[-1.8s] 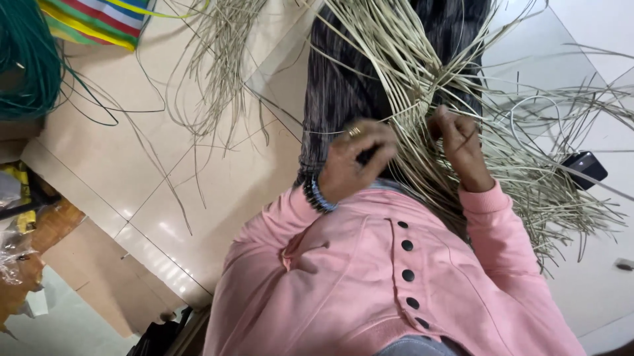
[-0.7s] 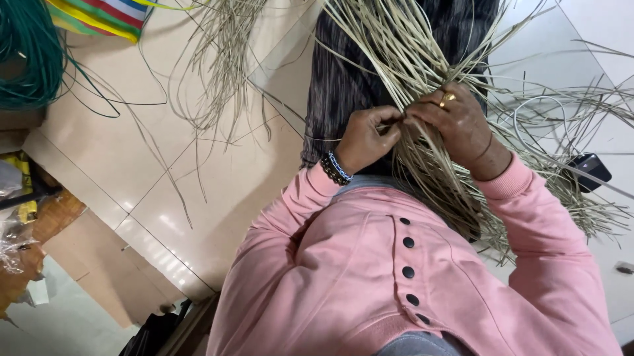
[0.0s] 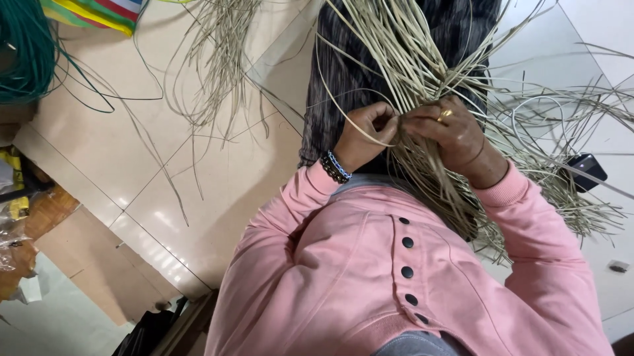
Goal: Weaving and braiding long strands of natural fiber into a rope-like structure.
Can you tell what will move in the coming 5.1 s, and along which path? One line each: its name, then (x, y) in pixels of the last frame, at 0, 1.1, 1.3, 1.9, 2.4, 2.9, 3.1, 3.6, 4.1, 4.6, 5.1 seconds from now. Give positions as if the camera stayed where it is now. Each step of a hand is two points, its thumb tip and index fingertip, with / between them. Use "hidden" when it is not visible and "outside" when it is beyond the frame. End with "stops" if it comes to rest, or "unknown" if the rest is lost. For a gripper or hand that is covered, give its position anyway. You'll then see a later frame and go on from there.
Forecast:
partly woven bundle of dried fiber strands: (421, 114) (422, 112) (420, 111) (420, 108) (418, 106) (417, 107) (417, 106) (415, 103) stops
left hand: (395, 118)/(396, 122) (399, 122)/(405, 119) (397, 118)/(402, 114) (396, 121)/(403, 117) (403, 127)/(407, 113) (401, 119)/(403, 114) (403, 128)/(407, 109) (392, 128)/(397, 108) stops
right hand: (408, 130)/(402, 124) (409, 119)/(409, 115) (414, 130)/(412, 128) (404, 120)/(411, 120) (398, 104)/(398, 97) (400, 119)/(402, 118) (395, 103)/(401, 102) (408, 114)/(408, 121) (397, 108)/(399, 98) (406, 117)/(406, 119) (407, 112)/(409, 114)

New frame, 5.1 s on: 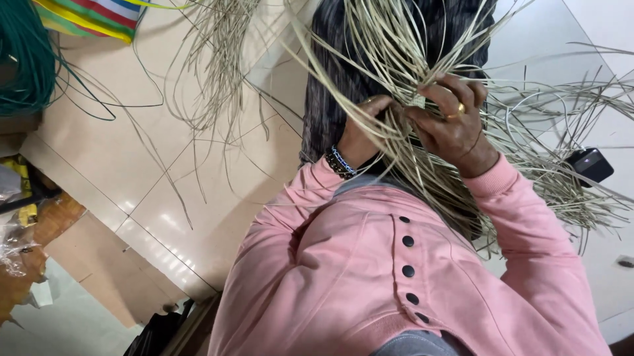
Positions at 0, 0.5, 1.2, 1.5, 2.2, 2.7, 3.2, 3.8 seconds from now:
partly woven bundle of dried fiber strands: (412, 102) (410, 98) (406, 101) (410, 97) (413, 101) (416, 101) (417, 111) (406, 119)
left hand: (405, 119)/(399, 109) (402, 119)/(399, 106) (392, 95)/(386, 89) (400, 88)/(397, 83) (396, 91)/(392, 92) (407, 100)/(397, 96) (411, 114)/(407, 107) outside/(312, 15)
right hand: (404, 112)/(407, 114) (406, 107)/(404, 103) (424, 162)/(413, 143) (372, 150)/(388, 112) (485, 230)/(479, 212) (532, 284)/(537, 282) (441, 132)/(430, 144) (408, 132)/(414, 148)

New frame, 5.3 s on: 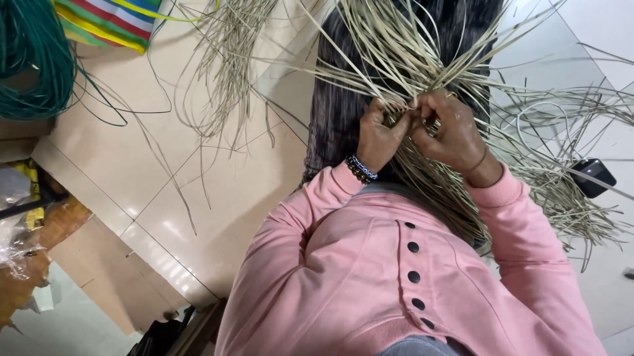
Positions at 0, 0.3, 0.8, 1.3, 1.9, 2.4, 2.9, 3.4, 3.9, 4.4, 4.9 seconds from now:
left hand: (413, 114)/(402, 108) (409, 108)/(400, 105) (428, 106)/(418, 113) (377, 150)/(385, 165) (398, 115)/(388, 124) (397, 120)/(399, 123) (401, 125)/(401, 121) (399, 118)/(392, 110) (399, 122)/(402, 122) (399, 121)/(407, 119) (401, 128)/(407, 121)
right hand: (415, 122)/(413, 104) (413, 125)/(420, 120) (313, 199)/(319, 190) (430, 119)/(441, 122) (418, 133)/(420, 151) (437, 122)/(435, 100) (417, 107)/(405, 106) (419, 116)/(407, 119) (415, 127)/(410, 126) (420, 128)/(412, 133) (403, 114)/(411, 98)

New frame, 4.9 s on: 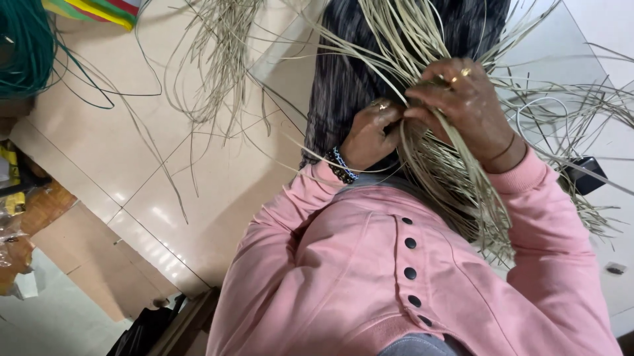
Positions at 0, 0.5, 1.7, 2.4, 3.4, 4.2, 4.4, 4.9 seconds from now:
partly woven bundle of dried fiber strands: (423, 113) (422, 110) (420, 106) stops
left hand: (401, 122)/(407, 116) (411, 115)/(414, 114) (403, 117)/(405, 110) (404, 123)/(406, 109) (410, 130)/(406, 115) (414, 131)/(411, 116) (396, 108)/(398, 114) (399, 111)/(393, 113)
right hand: (404, 108)/(413, 91) (418, 115)/(419, 116) (403, 106)/(409, 103) (398, 107)/(407, 99) (411, 114)/(410, 110) (418, 115)/(416, 109) (413, 134)/(405, 134) (364, 163)/(374, 139)

